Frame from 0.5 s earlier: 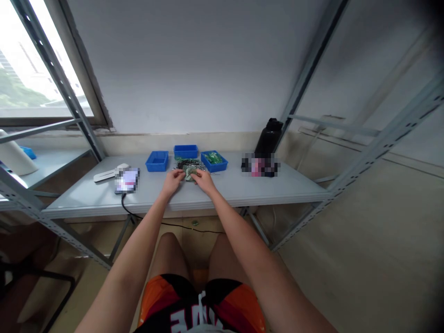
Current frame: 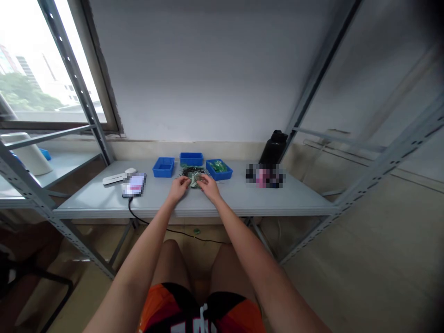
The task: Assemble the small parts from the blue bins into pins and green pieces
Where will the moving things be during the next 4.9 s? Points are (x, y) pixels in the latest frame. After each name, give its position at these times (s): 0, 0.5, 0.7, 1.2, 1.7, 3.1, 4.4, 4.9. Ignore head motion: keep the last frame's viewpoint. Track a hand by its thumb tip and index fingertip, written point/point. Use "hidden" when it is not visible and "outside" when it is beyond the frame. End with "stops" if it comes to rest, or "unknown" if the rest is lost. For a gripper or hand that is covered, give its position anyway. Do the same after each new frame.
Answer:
small green plastic packet: (194, 181) (194, 181) (219, 163) (230, 158) (221, 166) hidden hidden hidden
small green plastic packet: hidden hidden hidden hidden (188, 165) (194, 180) stops
left hand: (190, 180)/(190, 184) (190, 180)/(190, 182) (191, 182)/(193, 183) (183, 167)/(185, 166) (188, 165)/(186, 165) (191, 180)/(188, 176) (192, 181)/(193, 180) (193, 182)/(192, 177)
right hand: (196, 181)/(196, 179) (199, 178)/(199, 182) (222, 165)/(219, 166) (233, 162)/(231, 160) (224, 165)/(222, 167) (197, 181)/(199, 174) (198, 182)/(198, 181) (200, 179)/(199, 180)

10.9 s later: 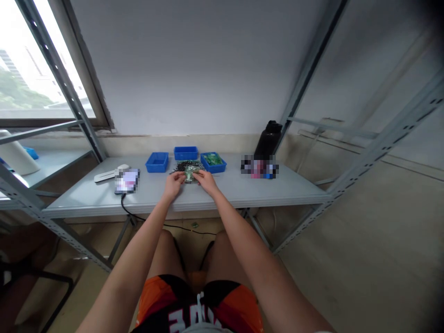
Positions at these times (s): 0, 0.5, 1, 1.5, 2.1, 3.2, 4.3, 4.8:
small green plastic packet: (189, 176) (190, 174) (223, 154) (215, 159) hidden hidden hidden hidden
small green plastic packet: hidden hidden hidden (182, 161) (179, 143) (192, 177) stops
left hand: (185, 176)/(186, 175) (184, 176)/(185, 174) (182, 170)/(184, 167) (177, 162)/(181, 160) (177, 148)/(178, 148) (189, 177)/(186, 173) stops
right hand: (192, 174)/(191, 175) (195, 172)/(193, 176) (226, 155)/(223, 155) (220, 158)/(219, 158) (226, 156)/(225, 154) (192, 174)/(193, 171) (191, 178)/(189, 175) (192, 178)/(189, 177)

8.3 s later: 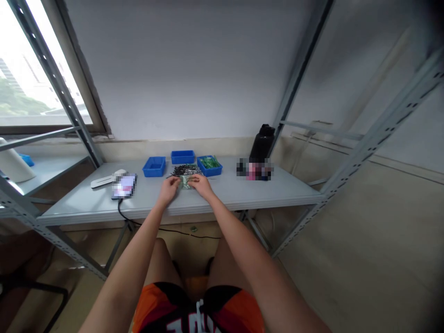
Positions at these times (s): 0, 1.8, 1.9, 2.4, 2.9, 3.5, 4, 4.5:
small green plastic packet: (185, 182) (210, 159) (211, 159) hidden hidden hidden hidden hidden
small green plastic packet: hidden hidden hidden (188, 153) (185, 178) stops
left hand: (181, 180)/(181, 182) (192, 163)/(192, 162) (191, 166)/(191, 165) (185, 152)/(185, 153) (184, 178)/(182, 178) (186, 185)/(185, 178) (186, 183)/(182, 178) (187, 184)/(184, 184)
right hand: (187, 184)/(187, 181) (207, 161)/(210, 162) (209, 159)/(210, 159) (215, 159)/(214, 157) (189, 176)/(188, 170) (189, 180)/(191, 178) (187, 183)/(188, 179) (188, 181)/(185, 174)

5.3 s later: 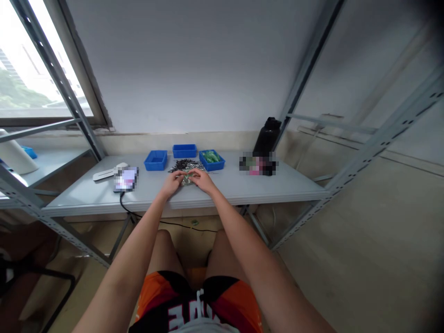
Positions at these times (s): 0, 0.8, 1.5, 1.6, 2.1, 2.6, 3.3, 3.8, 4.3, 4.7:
small green plastic packet: (187, 177) (189, 177) (187, 175) (188, 174) (188, 174) (187, 175) (209, 157) (209, 153) (213, 153) (223, 145)
blue bin of green packets: (212, 160) (212, 160) (212, 160) (212, 160) (212, 160) (212, 160) (212, 160) (212, 160) (215, 162) (225, 156)
left hand: (186, 176)/(187, 176) (188, 176)/(189, 176) (187, 176)/(184, 175) (187, 177)/(184, 176) (188, 175)/(190, 178) (186, 177)/(185, 177) (187, 181)/(191, 178) (189, 183)/(194, 181) (187, 176)/(192, 175) (182, 153)/(184, 153)
right hand: (188, 178)/(188, 175) (191, 176)/(190, 175) (191, 176)/(192, 175) (191, 176)/(192, 175) (187, 177)/(187, 175) (189, 176)/(188, 177) (212, 154)/(211, 155) (210, 154)/(212, 156) (215, 167)/(216, 166) (229, 162)/(228, 161)

